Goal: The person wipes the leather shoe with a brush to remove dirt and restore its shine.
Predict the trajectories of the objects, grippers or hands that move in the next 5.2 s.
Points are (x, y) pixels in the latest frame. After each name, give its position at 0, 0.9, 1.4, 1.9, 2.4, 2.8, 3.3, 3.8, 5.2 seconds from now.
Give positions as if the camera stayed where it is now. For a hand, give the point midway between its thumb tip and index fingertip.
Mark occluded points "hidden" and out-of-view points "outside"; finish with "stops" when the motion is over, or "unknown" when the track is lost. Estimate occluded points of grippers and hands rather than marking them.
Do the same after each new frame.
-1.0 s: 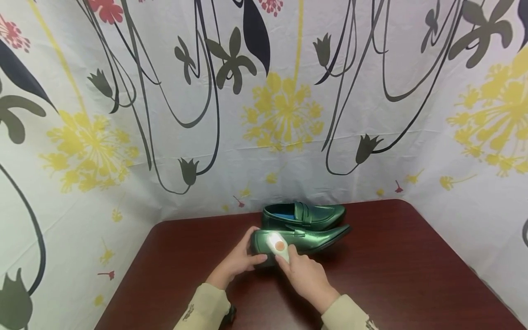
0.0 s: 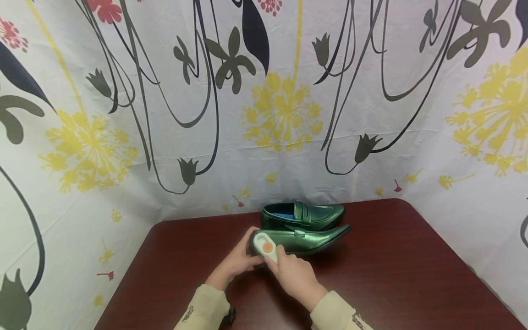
pale green brush with orange button: (268, 248) (267, 251) (272, 252) (275, 252) (279, 252) (281, 251) (285, 252) (290, 252) (305, 251)
right hand: (277, 257) (276, 261) (281, 263) (286, 262) (289, 263) (291, 262) (295, 262) (302, 262) (314, 262)

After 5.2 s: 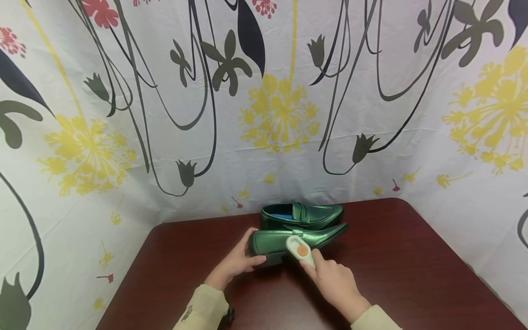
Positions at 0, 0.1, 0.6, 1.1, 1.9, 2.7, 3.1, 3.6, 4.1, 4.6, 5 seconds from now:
shiny green leather loafer: (295, 242) (294, 242) (294, 242) (295, 242) (296, 246) (297, 250) (299, 253) (300, 254) (303, 259) stops
pale green brush with orange button: (303, 251) (304, 251) (308, 250) (313, 248) (327, 247) (341, 246) (349, 248) (350, 249) (355, 252) (359, 250) (351, 249)
left hand: (268, 244) (268, 245) (267, 244) (264, 240) (267, 246) (268, 249) (270, 253) (271, 259) (271, 265) (272, 263) (272, 249)
right hand: (313, 262) (313, 262) (318, 261) (323, 258) (336, 257) (349, 257) (357, 259) (360, 261) (364, 264) (368, 262) (359, 261)

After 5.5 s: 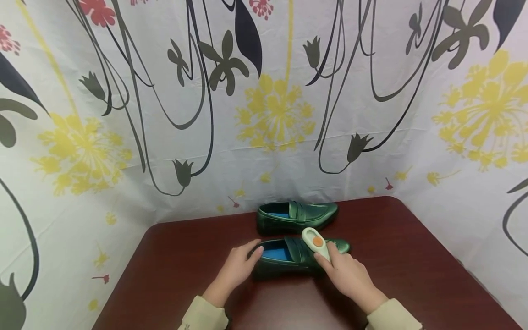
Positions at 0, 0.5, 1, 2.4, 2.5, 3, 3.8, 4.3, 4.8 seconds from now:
pale green brush with orange button: (318, 243) (301, 242) (300, 246) (326, 246) (328, 246) (338, 246) (354, 247) stops
left hand: (267, 244) (265, 244) (266, 245) (266, 245) (266, 245) (265, 245) (265, 246) (265, 248) (270, 255)
right hand: (324, 251) (307, 252) (307, 258) (332, 256) (334, 257) (346, 258) (361, 259) stops

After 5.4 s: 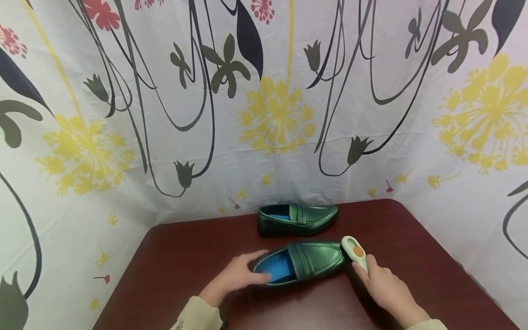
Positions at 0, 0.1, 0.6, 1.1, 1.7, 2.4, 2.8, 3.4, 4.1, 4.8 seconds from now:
shiny green leather loafer: (299, 262) (299, 262) (296, 255) stops
pale green brush with orange button: (358, 251) (358, 252) (354, 247) (352, 244) (351, 244) (351, 244) (347, 241) (337, 237) (325, 235) (313, 235)
left hand: (274, 261) (272, 259) (268, 255) (268, 255) (266, 256) (260, 248) stops
right hand: (364, 264) (364, 264) (361, 260) (357, 257) (357, 257) (356, 256) (351, 254) (342, 251) (332, 247) (322, 247)

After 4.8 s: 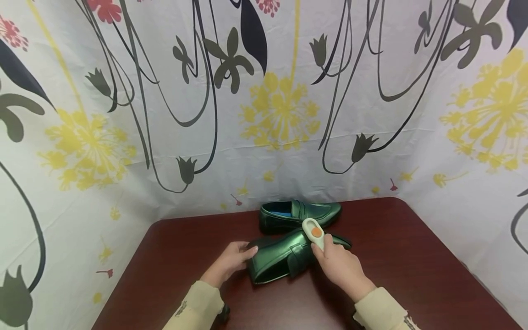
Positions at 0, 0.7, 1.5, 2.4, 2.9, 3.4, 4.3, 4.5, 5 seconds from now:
pale green brush with orange button: (316, 234) (301, 236) (290, 241) (269, 254) (262, 263) (259, 269) (266, 262) (269, 259) (276, 252)
right hand: (325, 246) (310, 249) (300, 254) (280, 267) (274, 275) (271, 279) (279, 273) (281, 270) (288, 264)

